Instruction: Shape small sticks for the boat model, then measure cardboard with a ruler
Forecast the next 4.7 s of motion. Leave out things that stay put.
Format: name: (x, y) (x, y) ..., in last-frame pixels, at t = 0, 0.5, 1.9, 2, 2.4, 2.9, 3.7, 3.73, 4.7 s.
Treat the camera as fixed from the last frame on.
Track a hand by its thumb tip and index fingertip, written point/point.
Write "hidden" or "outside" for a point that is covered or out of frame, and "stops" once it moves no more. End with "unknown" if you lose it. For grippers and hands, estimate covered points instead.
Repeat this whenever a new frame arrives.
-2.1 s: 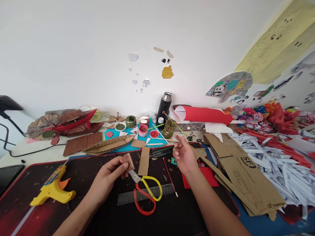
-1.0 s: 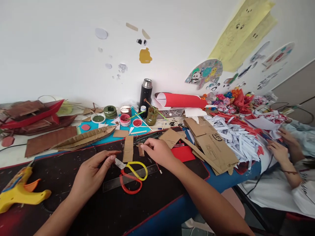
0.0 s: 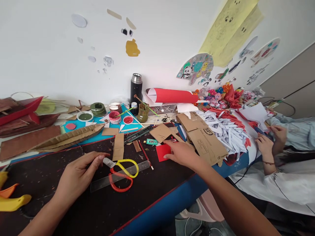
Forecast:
red corrugated paper rectangle: (164, 152) (163, 153) (55, 141) (66, 140) (95, 143) (95, 145) (98, 152) (98, 153) (103, 152)
left hand: (106, 156)/(108, 156) (105, 157)/(108, 157) (68, 143)/(66, 149) (70, 143)/(68, 149) (90, 144)/(87, 150) (86, 145)/(88, 148) (91, 147)/(91, 140) (90, 147)/(90, 139) (67, 140)/(90, 139)
right hand: (166, 155)/(164, 142) (165, 155)/(164, 145) (120, 129)/(125, 138) (121, 130)/(127, 140) (122, 135)/(126, 142) (124, 134)/(131, 142) (122, 138)/(128, 147) (121, 139)/(128, 147) (125, 135)/(131, 141)

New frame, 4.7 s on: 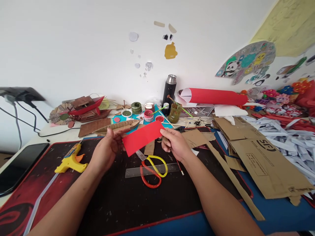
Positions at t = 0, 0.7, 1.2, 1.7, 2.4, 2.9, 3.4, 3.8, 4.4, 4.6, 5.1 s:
red corrugated paper rectangle: (143, 137) (133, 154) (133, 156) (133, 154) (135, 153) (136, 154) (138, 151) (142, 145) (140, 147) (142, 142) (142, 145)
left hand: (115, 125)/(129, 129) (138, 144)/(136, 145) (138, 145)/(138, 147) (139, 146)/(138, 145) (140, 143)/(137, 144) (141, 145)/(136, 147) (140, 143)/(138, 145) (141, 144)/(141, 144) (136, 141)/(135, 141) (137, 143)/(136, 140) (137, 143)/(133, 141)
right hand: (159, 129)/(162, 138) (150, 138)/(153, 145) (147, 141)/(147, 145) (152, 135)/(154, 142) (144, 145)/(147, 148) (151, 136)/(153, 141) (150, 137)/(152, 142) (152, 135)/(154, 140) (154, 133)/(154, 138) (157, 131)/(156, 135) (153, 133)/(153, 138)

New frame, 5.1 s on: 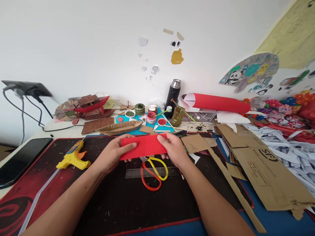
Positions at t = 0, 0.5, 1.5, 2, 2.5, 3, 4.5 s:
red corrugated paper rectangle: (144, 146) (141, 141) (199, 149) (215, 145) (208, 149) stops
clear ruler: (153, 172) (153, 172) (153, 172) (153, 172) (158, 173) (152, 176) (129, 179)
left hand: (141, 144)/(136, 142) (137, 138)/(131, 139) (120, 128)/(128, 133) (123, 128)/(127, 132) (147, 172)/(147, 165) (141, 173)/(144, 170) (119, 133)/(121, 129)
right hand: (156, 135)/(155, 140) (158, 134)/(156, 141) (219, 148)/(218, 159) (223, 151)/(216, 155) (173, 178)/(170, 169) (164, 180)/(165, 180) (160, 179)/(161, 186)

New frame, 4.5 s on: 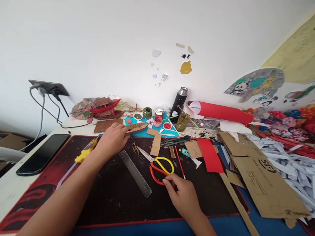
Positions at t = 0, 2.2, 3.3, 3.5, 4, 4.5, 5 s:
flattened SF Express cardboard box: (258, 174) (258, 174) (258, 174) (259, 167) (252, 159) (279, 169) (287, 183)
right hand: (165, 179)/(165, 185) (160, 182)/(156, 188) (237, 168)/(249, 161) (237, 171)/(251, 163) (255, 174)/(256, 172) outside/(311, 184) outside

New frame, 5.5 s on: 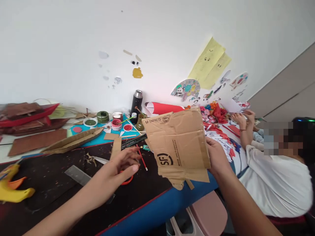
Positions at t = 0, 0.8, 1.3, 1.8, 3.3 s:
flattened SF Express cardboard box: (178, 146) (90, 159) (88, 159) (129, 163) (133, 150)
left hand: (138, 164)/(141, 149) (59, 143)/(70, 144) unknown
right hand: (193, 139)/(190, 138) (153, 144)/(151, 144) (179, 156)/(171, 147) (178, 171)/(171, 164) (135, 138)/(137, 142)

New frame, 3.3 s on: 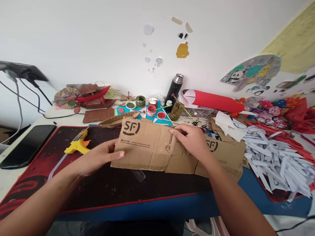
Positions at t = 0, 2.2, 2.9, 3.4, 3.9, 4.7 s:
cardboard boat hull: (118, 119) (118, 119) (118, 119) (118, 119) (121, 118) (134, 139)
flattened SF Express cardboard box: (175, 151) (141, 158) (154, 162) (156, 163) (160, 162) (160, 165)
left hand: (127, 149)/(133, 142) (83, 131)/(84, 129) (108, 148)/(114, 142) (104, 139)/(111, 138) (115, 123)/(117, 126) (122, 140)/(129, 142)
right hand: (170, 130)/(171, 133) (193, 144)/(193, 152) (174, 139)/(172, 139) (152, 140)/(152, 143) (154, 137)/(152, 139) (156, 138)/(153, 140)

